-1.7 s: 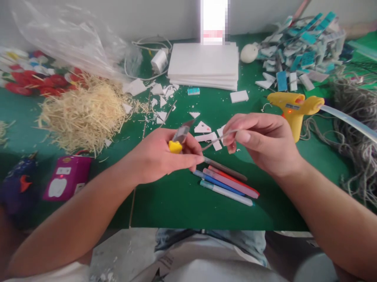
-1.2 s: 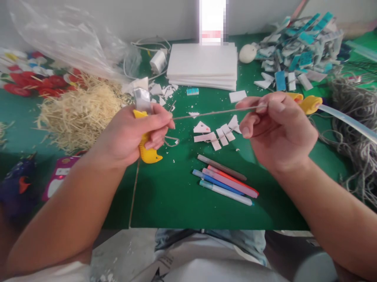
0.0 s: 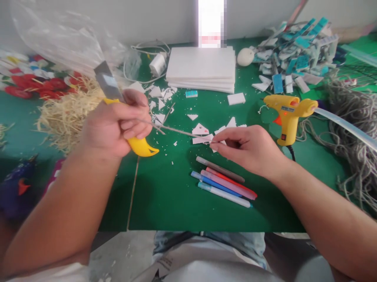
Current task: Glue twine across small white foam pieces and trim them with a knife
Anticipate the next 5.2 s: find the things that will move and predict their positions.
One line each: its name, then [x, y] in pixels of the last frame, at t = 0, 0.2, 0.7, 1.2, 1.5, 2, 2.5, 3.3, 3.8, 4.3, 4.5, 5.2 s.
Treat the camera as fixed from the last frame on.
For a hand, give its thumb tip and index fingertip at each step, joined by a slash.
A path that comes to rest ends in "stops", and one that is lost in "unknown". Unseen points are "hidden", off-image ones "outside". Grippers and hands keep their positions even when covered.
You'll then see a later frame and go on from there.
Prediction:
yellow utility knife: [125, 119] [135, 124] [142, 135] [147, 126] [162, 137] [178, 147] [172, 142] [129, 137] [165, 143] [150, 152] [149, 155] [140, 147]
length of gray twine: [181, 132] [192, 122] [199, 116] [200, 127] [205, 134] [213, 137] [201, 162] [190, 165] [196, 159] [192, 155] [188, 159] [195, 175]
left hand: [147, 118]/[141, 105] [160, 121]/[156, 112] [185, 126]/[155, 134] [173, 134]/[164, 138] [184, 135]/[183, 129] [191, 144]/[184, 126] [168, 140]/[167, 136] [168, 160]/[151, 165] [190, 156]/[183, 163] [164, 170]/[155, 178] [158, 171]/[151, 179] [153, 149]/[147, 151]
right hand: [211, 146]/[212, 151] [223, 123]/[227, 136] [233, 112]/[233, 124] [229, 124]/[236, 140] [221, 127]/[226, 139] [223, 138]/[222, 151] [225, 193]/[231, 205] [226, 190]/[227, 198] [200, 159]/[211, 171] [207, 145]/[214, 161] [205, 156]/[214, 161] [226, 233]/[223, 216]

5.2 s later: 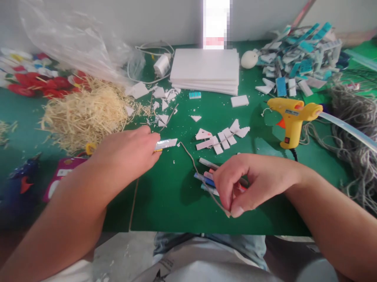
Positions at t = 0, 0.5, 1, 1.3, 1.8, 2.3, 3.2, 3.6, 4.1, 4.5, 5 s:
yellow utility knife: [144, 147] [135, 165] stops
length of gray twine: [200, 177] [210, 148] [208, 148] [193, 136] [189, 134] [209, 148] [193, 137] [198, 139] [198, 131] [202, 134] [202, 136]
left hand: [156, 150]/[150, 151] [203, 152]/[204, 139] [202, 149]/[208, 142] [182, 135]/[185, 140] [157, 134]/[159, 141] [205, 157]/[213, 145] [193, 139]/[192, 140] [198, 140]/[197, 146] [193, 133]/[193, 136] [197, 135]/[200, 139] [198, 137]/[201, 140]
right hand: [233, 236]/[228, 218] [209, 156]/[217, 152] [205, 160]/[210, 153] [215, 139]/[211, 134] [219, 133]/[216, 127] [209, 150]/[202, 128] [198, 141]/[202, 128] [202, 139]/[202, 131] [209, 140]/[200, 126] [208, 143]/[204, 131] [207, 144]/[198, 135]

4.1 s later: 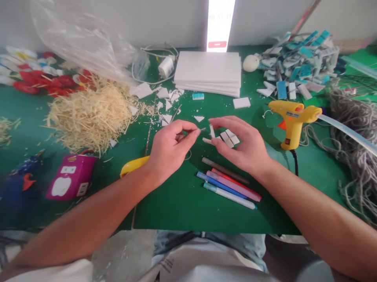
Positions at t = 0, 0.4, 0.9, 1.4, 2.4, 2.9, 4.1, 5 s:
length of gray twine: [201, 130] [206, 133] [206, 136] [205, 139] [206, 140] [208, 139] [207, 141] [205, 142]
white foam triangle with a hole: [212, 131] [212, 134] [210, 137] [210, 145] [211, 141] stops
left hand: [196, 132]/[197, 135] [201, 134]/[204, 138] [201, 136]/[204, 139] [201, 139]/[204, 142] [203, 139]/[206, 143] [205, 140]/[209, 142] [204, 140]/[206, 143] [207, 144]/[208, 140]
right hand: [212, 139]/[204, 125] [212, 142]/[208, 130] [210, 143]/[202, 134] [216, 141]/[207, 133] [217, 139]/[205, 138] [218, 139]/[205, 138] [214, 142]/[204, 141] [220, 140]/[203, 134]

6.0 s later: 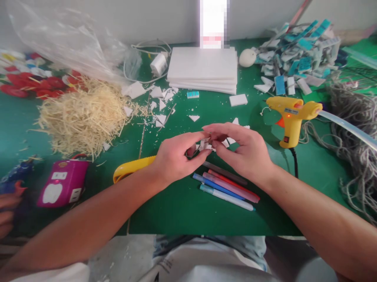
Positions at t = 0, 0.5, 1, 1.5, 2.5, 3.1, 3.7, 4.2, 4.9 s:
length of gray twine: [207, 144] [220, 138] [220, 141] [216, 143] [210, 142] [213, 141] [219, 140] [214, 142] [214, 142]
white foam triangle with a hole: [203, 145] [198, 144] [201, 145] [204, 149] [195, 146] [197, 146] [200, 144] [203, 147] hidden
left hand: [205, 147]/[210, 139] [203, 144]/[203, 146] [190, 138]/[196, 138] [205, 149]/[205, 146] [184, 148]/[203, 141] [191, 144]/[202, 140] [190, 144]/[201, 138] [209, 155]/[209, 162] [216, 152]/[214, 160]
right hand: [216, 141]/[199, 133] [239, 131]/[230, 132] [250, 125]/[242, 139] [231, 137]/[221, 144] [212, 142]/[221, 142] [225, 134]/[232, 141] [236, 141]/[243, 144] [217, 135]/[225, 138] [222, 131]/[223, 141]

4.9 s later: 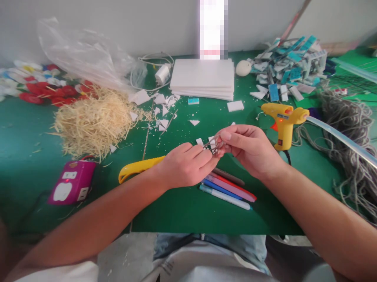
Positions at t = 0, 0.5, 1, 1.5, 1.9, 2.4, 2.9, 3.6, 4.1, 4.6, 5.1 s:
length of gray twine: [211, 144] [210, 146] [211, 144] [212, 140] [190, 151] [208, 145] [209, 145] [210, 145] [212, 144] [213, 144] [222, 145]
white foam triangle with a hole: hidden hidden hidden hidden [200, 146] [204, 154] [205, 154] [201, 154] [199, 154] [200, 153] [202, 149]
left hand: [214, 153]/[213, 161] [207, 160]/[214, 167] [217, 154]/[208, 162] [202, 150]/[208, 152] [168, 122]/[178, 128] [210, 141]/[209, 143] [215, 142]/[211, 146] [216, 145]/[212, 154] [200, 156]/[209, 132] [196, 153]/[207, 127] [193, 150]/[204, 125]
right hand: [217, 134]/[219, 142] [219, 131]/[220, 140] [217, 135]/[218, 145] [219, 124]/[220, 140] [220, 137]/[224, 141] [212, 145]/[208, 147] [213, 145]/[204, 142] [209, 147]/[207, 148] [218, 139]/[221, 145] [221, 139]/[223, 147] [235, 140]/[237, 146]

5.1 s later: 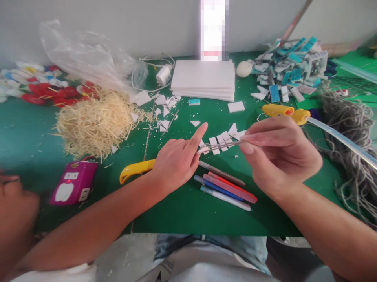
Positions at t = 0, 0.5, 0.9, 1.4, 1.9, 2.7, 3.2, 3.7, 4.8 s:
length of gray twine: [223, 146] [229, 147] [213, 152] [211, 155] [210, 149] [207, 147] [208, 150] stops
left hand: [194, 151]/[205, 125] [192, 150]/[204, 125] [219, 161]/[219, 147] [223, 145]/[215, 161] [219, 143]/[211, 157] [214, 139]/[214, 146] [209, 155]/[215, 150] [211, 151]/[210, 154] [202, 149]/[212, 154]
right hand: [236, 142]/[238, 148] [245, 147]/[248, 149] [212, 154]/[216, 160] [211, 148]/[214, 153] [218, 144]/[208, 137] [214, 147]/[212, 156] [214, 153]/[211, 161] [212, 152]/[206, 153] [212, 153]/[214, 162]

